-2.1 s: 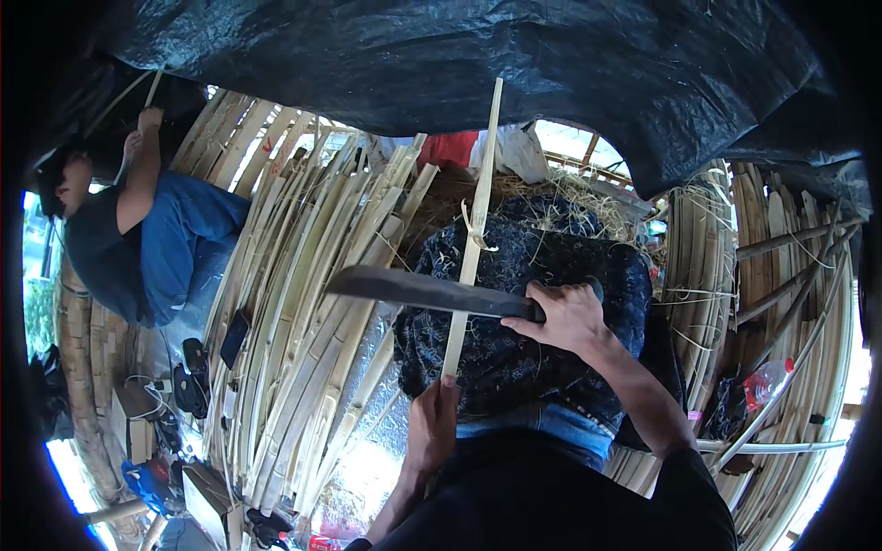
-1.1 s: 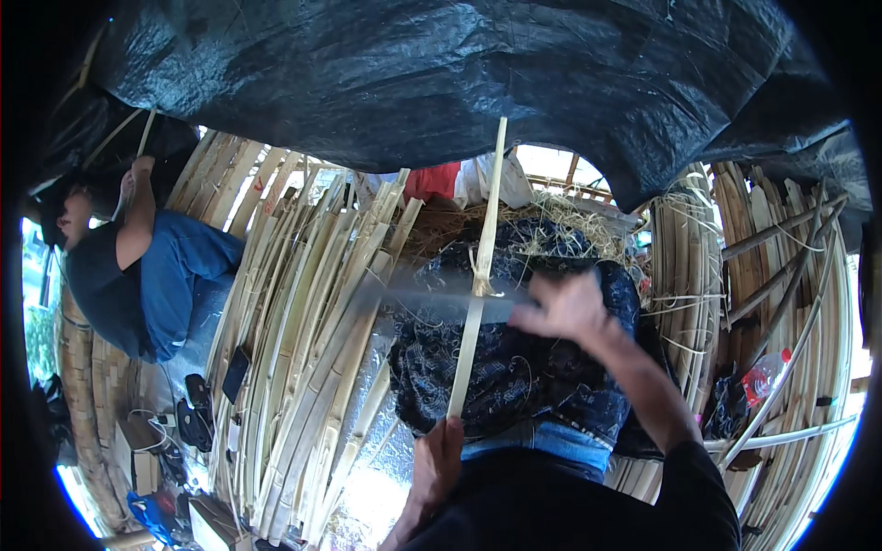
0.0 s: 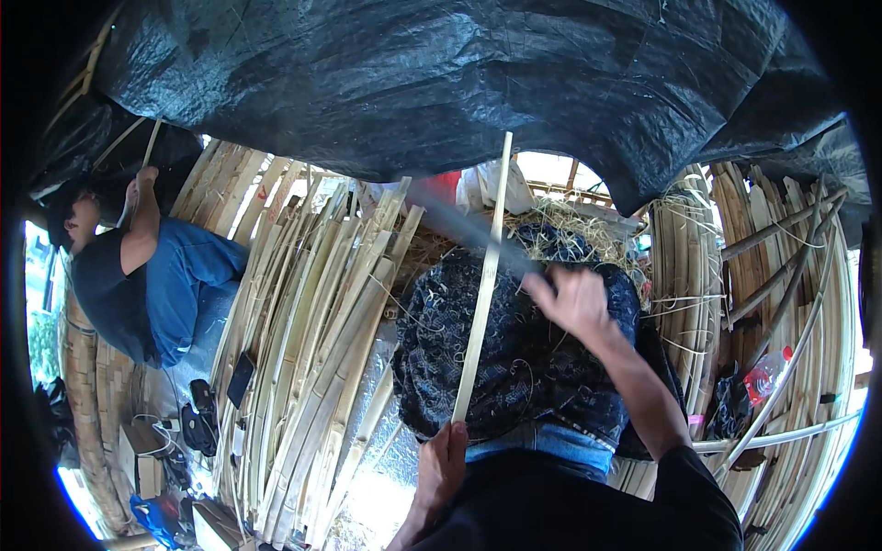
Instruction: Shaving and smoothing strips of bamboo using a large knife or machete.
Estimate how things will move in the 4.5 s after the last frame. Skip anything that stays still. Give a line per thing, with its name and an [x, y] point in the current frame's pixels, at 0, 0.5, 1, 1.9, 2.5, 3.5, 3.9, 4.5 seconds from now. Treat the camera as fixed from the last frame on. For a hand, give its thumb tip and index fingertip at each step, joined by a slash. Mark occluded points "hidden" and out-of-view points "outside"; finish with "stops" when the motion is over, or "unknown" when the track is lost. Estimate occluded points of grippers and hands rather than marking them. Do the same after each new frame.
large dark machete: [493, 244] [438, 346] [448, 330] [540, 257] [442, 365] [446, 322] [450, 315] [453, 348]
thin pale bamboo strip: [488, 280] [469, 266] [463, 295] [437, 352] [456, 300] stops
left hand: [457, 424]/[460, 439] [449, 397]/[464, 408] [442, 402]/[438, 406] [407, 480]/[410, 485] [434, 419]/[427, 418] [431, 418]/[433, 426] stops
right hand: [526, 284]/[558, 274] [481, 370]/[506, 353] [474, 353]/[503, 344] [543, 265]/[544, 303] [467, 381]/[497, 365] [479, 339]/[508, 331] [480, 334]/[508, 323] [483, 351]/[512, 337]

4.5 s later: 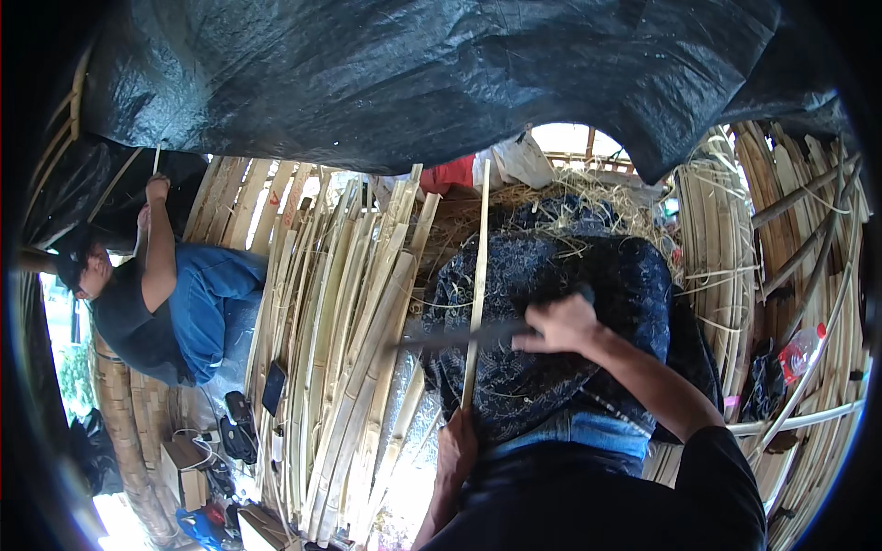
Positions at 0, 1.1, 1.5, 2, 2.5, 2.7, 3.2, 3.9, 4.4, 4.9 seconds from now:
large dark machete: [485, 335] [490, 337] [493, 345] [481, 311] [480, 304] [475, 304] [467, 301] [472, 288] [462, 333] [467, 318]
thin pale bamboo strip: [480, 287] [477, 281] [478, 281] [475, 275] [476, 277] [472, 279] [496, 294] [484, 338] [477, 324] [472, 343]
left hand: [465, 407]/[469, 415] [464, 408]/[468, 414] [466, 409]/[468, 411] [463, 403]/[466, 411] [464, 406]/[463, 416] [454, 408]/[457, 417] [460, 419]/[468, 441] [447, 462]/[457, 486] [444, 446]/[452, 467] [440, 467]/[448, 487]
right hand: [516, 337]/[546, 319] [519, 350]/[545, 327] [521, 354]/[547, 328] [520, 325]/[541, 307] [514, 324]/[539, 308] [511, 327]/[535, 314] [503, 325]/[525, 319] [502, 315]/[531, 315] [499, 348]/[527, 338] [503, 337]/[529, 327]

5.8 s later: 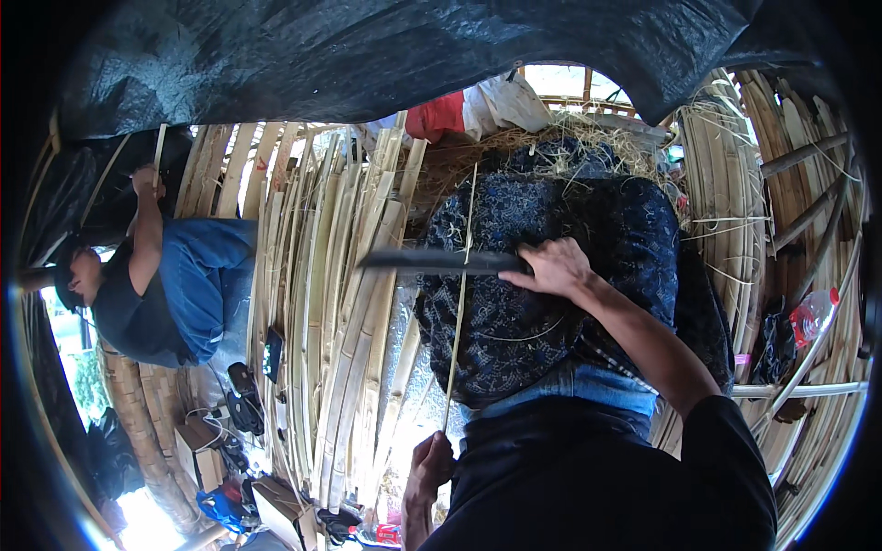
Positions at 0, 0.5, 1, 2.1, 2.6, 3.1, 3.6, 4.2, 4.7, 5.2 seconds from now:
large dark machete: [466, 263] [490, 189] [538, 138] [468, 229] [458, 266] [468, 272] [494, 181] [461, 228] [456, 259] [482, 196]
thin pale bamboo strip: [462, 298] [441, 255] [495, 208] [470, 202] [475, 205] [478, 208] [443, 206] [474, 205] [483, 205] [489, 217]
left hand: [438, 431]/[445, 451] [425, 410]/[443, 431] [458, 351]/[466, 357] [450, 344]/[459, 372] [455, 347]/[465, 374] [454, 352]/[461, 376] [435, 362]/[444, 393] [455, 352]/[460, 370] [460, 350]/[465, 366] [462, 355]/[466, 373]
right hand: [504, 275]/[532, 259] [529, 230]/[541, 230] [558, 193]/[559, 231] [505, 258]/[535, 239] [497, 286]/[526, 262] [502, 285]/[533, 259] [529, 217]/[553, 216] [501, 256]/[529, 244] [492, 281]/[522, 261] [510, 236]/[539, 229]

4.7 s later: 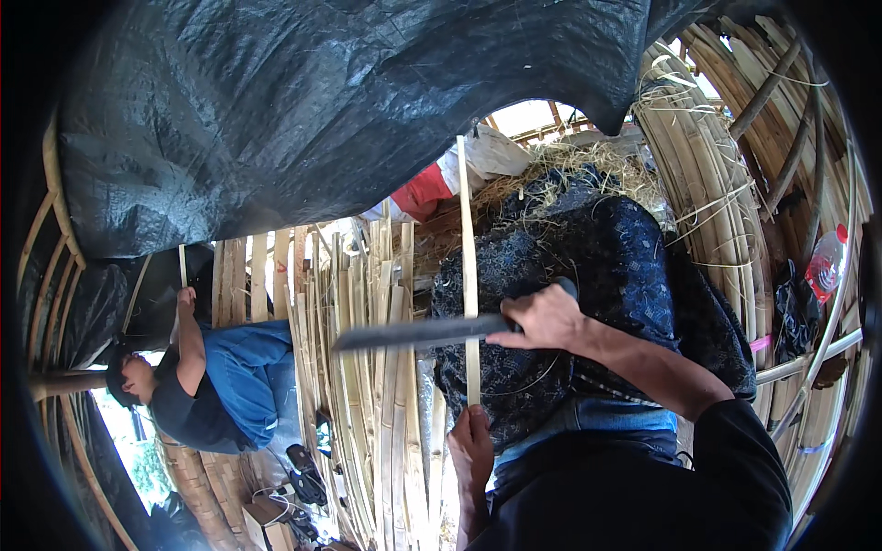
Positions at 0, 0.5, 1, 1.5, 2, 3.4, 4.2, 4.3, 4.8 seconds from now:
large dark machete: [456, 328] [466, 266] [458, 325] [459, 315] [462, 278] [570, 208] [559, 204] [560, 198] [544, 173]
thin pale bamboo strip: [470, 273] [479, 283] [472, 270] [473, 276] [477, 294] [433, 227] [452, 227] [457, 227] [524, 313]
left hand: [476, 407]/[486, 419] [479, 411]/[489, 425] [476, 406]/[484, 418] [477, 404]/[484, 413] [478, 410]/[485, 419] [462, 443]/[480, 460] [469, 438]/[486, 451] [471, 438]/[487, 450] [505, 435]/[510, 443]
right hand: [491, 341]/[519, 314] [499, 297]/[528, 279] [494, 333]/[520, 310] [492, 332]/[519, 311] [493, 301]/[521, 285] [581, 199]/[571, 238] [567, 204]/[565, 247] [563, 209]/[563, 250] [518, 255]/[518, 272]

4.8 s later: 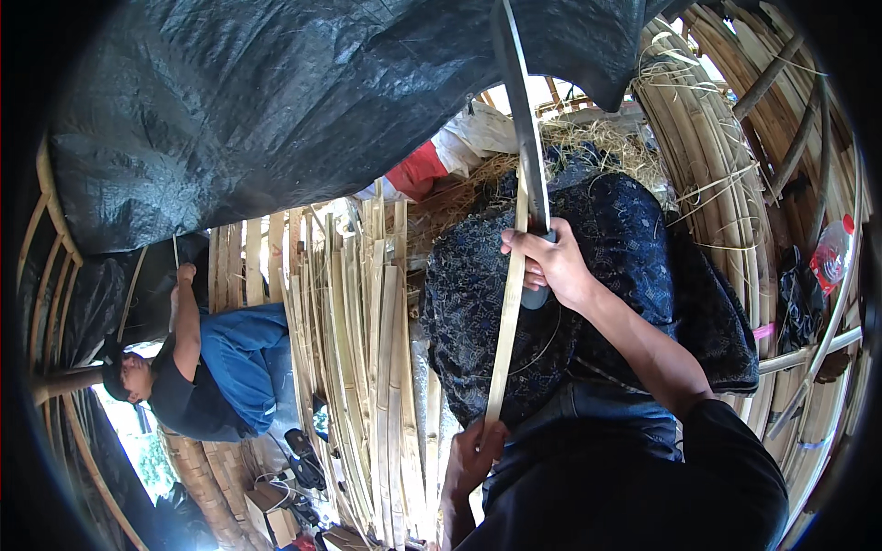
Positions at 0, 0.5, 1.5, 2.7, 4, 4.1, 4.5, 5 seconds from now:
large dark machete: [529, 152] [453, 262] [460, 335] [461, 329] [461, 342] [465, 355] [476, 365] [474, 354]
thin pale bamboo strip: [513, 296] [468, 330] [486, 341] [487, 367] stops
left hand: [497, 421]/[503, 429] [473, 357]/[489, 372] [488, 360]/[499, 370] [491, 393]/[508, 411] [492, 389]/[509, 404] [492, 383]/[508, 397] stops
right hand: [504, 236]/[505, 254] [486, 294]/[506, 307] [500, 343]/[525, 323] [501, 342]/[520, 319] [505, 353]/[523, 324] [506, 357]/[522, 327] [510, 356]/[534, 329] [513, 359]/[544, 333]

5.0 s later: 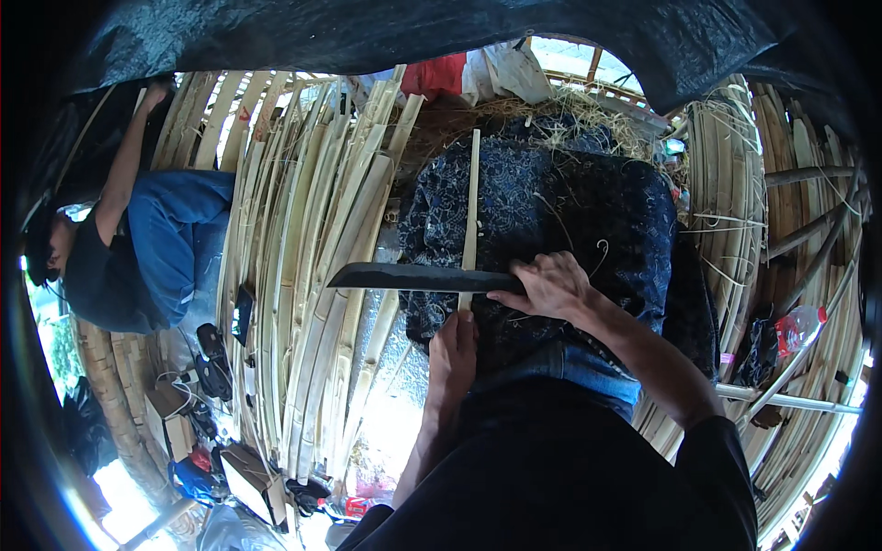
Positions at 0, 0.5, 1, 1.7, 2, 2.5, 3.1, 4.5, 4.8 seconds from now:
large dark machete: [449, 280] [468, 213] [446, 274] [472, 225] [494, 205] [455, 291] [444, 283] [616, 155] [613, 170]
thin pale bamboo strip: [464, 296] [471, 305] [469, 297] [479, 282] [486, 287] [498, 260] [495, 252] [472, 197] [472, 179]
left hand: [465, 313]/[474, 329] [468, 333]/[475, 346] [469, 330]/[475, 342] [476, 333]/[474, 321] [481, 337]/[481, 331] [473, 329]/[477, 364] [469, 328]/[470, 364] [472, 247]/[483, 266] [476, 234]/[489, 250]
right hand: [493, 297]/[529, 281] [494, 258]/[526, 249] [491, 297]/[525, 276] [496, 279]/[538, 270] [512, 252]/[555, 249] [513, 314]/[543, 287] [506, 316]/[538, 290] [608, 157]/[602, 176] [603, 160]/[595, 166]

